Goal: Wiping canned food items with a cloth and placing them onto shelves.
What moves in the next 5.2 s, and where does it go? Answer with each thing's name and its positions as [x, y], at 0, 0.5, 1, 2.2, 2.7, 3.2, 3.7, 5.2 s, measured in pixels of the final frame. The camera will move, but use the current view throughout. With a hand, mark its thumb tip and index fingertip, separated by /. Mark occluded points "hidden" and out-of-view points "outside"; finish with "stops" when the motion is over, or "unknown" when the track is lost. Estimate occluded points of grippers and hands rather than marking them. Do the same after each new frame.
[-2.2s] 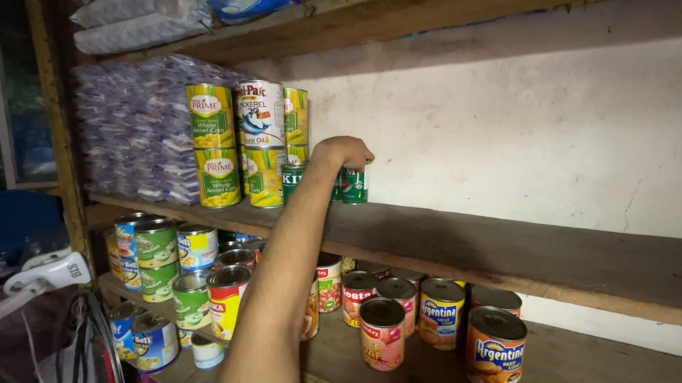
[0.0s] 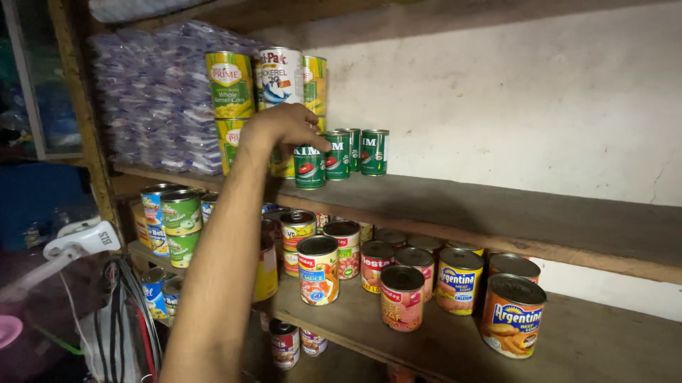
left hand: [331, 152]/[313, 126] [424, 255]/[411, 218] unknown

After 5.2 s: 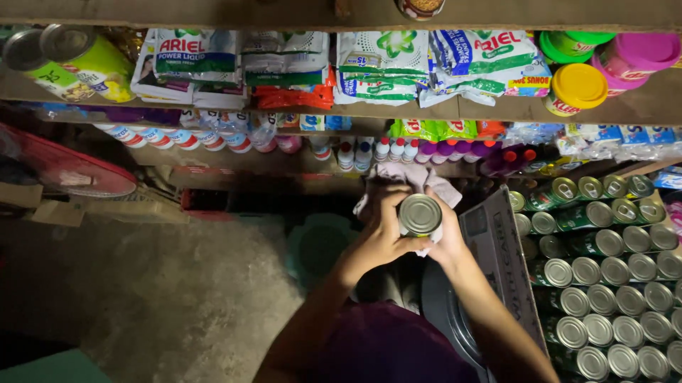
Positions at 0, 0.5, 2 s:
pale lilac cloth: [410, 186] [432, 222] [450, 181]
small green KIM can: [420, 216] [400, 198] [379, 166]
left hand: [431, 243]/[410, 198] [400, 206]/[397, 176] [346, 151]/[385, 143]
right hand: [433, 189]/[418, 201] [420, 227]/[420, 203] [461, 173]/[465, 166]

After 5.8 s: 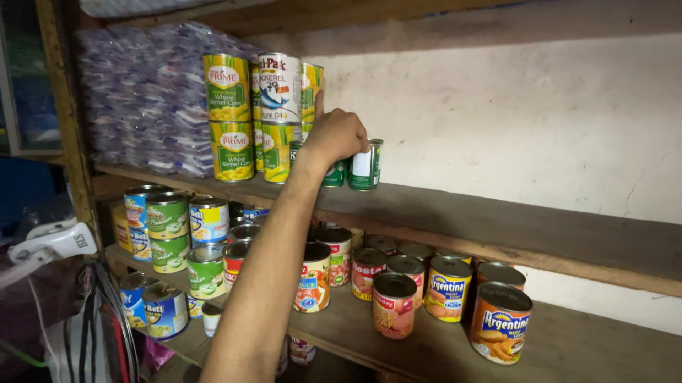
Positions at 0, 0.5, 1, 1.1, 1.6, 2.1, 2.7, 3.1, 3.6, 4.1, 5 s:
small green KIM can: [364, 165] [377, 172] hidden hidden hidden hidden hidden hidden hidden hidden hidden
left hand: [361, 144]/[364, 149] [338, 139]/[356, 126] outside outside unknown

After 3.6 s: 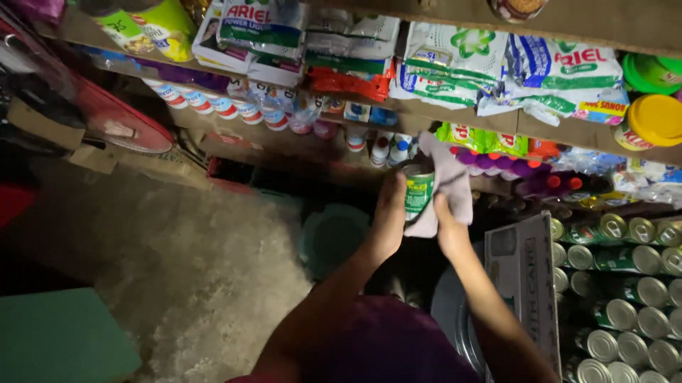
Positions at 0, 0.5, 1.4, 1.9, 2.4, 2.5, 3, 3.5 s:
pale lilac cloth: [444, 186] [454, 190] [475, 196] [476, 209] [436, 216] [453, 212] [452, 213] [473, 187]
small green KIM can: [418, 193] [427, 197] [440, 203] [450, 209] [424, 202] [426, 197] [431, 194] [430, 168]
left hand: [402, 173]/[401, 163] [418, 178]/[410, 171] [424, 167]/[428, 176] [449, 230]/[450, 184] [432, 206]/[438, 165] [429, 205]/[436, 174] [427, 193]/[435, 165] [402, 167]/[425, 154]
right hand: [436, 195]/[441, 176] [449, 199]/[451, 184] [466, 209]/[465, 184] [476, 221]/[474, 200] [419, 230]/[421, 202] [448, 209]/[453, 180] [430, 212]/[432, 200] [460, 181]/[483, 162]

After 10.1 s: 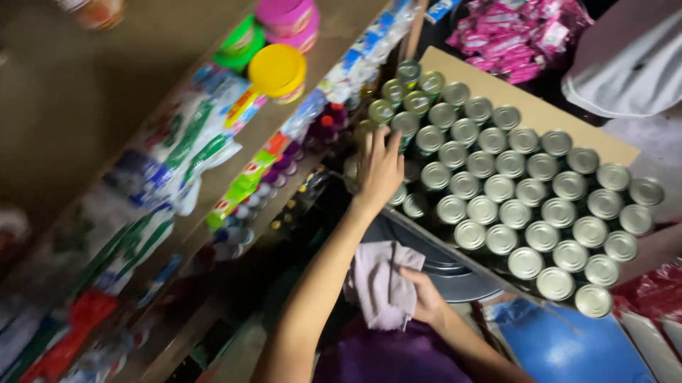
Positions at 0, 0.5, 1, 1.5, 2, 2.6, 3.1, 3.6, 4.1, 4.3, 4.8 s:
pale lilac cloth: [384, 282] [384, 279] [421, 223] [334, 241] [346, 226] [308, 237] [314, 230] [320, 227] [312, 219] [299, 220] [315, 181]
small green KIM can: hidden [392, 147] [305, 199] [316, 238] [333, 229] [301, 240] [305, 247] [306, 244] [297, 229] [296, 231] [309, 228]
left hand: [399, 160]/[398, 132] [396, 163]/[393, 132] [280, 206]/[303, 172] [302, 230]/[315, 211] [311, 217]/[320, 204] [271, 216]/[287, 201] [282, 224]/[289, 212] [302, 225]/[282, 213] [308, 219]/[277, 203] [281, 217]/[293, 208] [331, 249]/[301, 215]
right hand: [400, 273]/[383, 269] [400, 274]/[383, 270] [426, 239]/[430, 220] [337, 248]/[327, 212] [335, 239]/[316, 201] [311, 266]/[301, 225] [312, 263]/[309, 204] [317, 257]/[316, 202] [311, 243]/[302, 208] [303, 250]/[291, 229] [314, 192]/[315, 182]

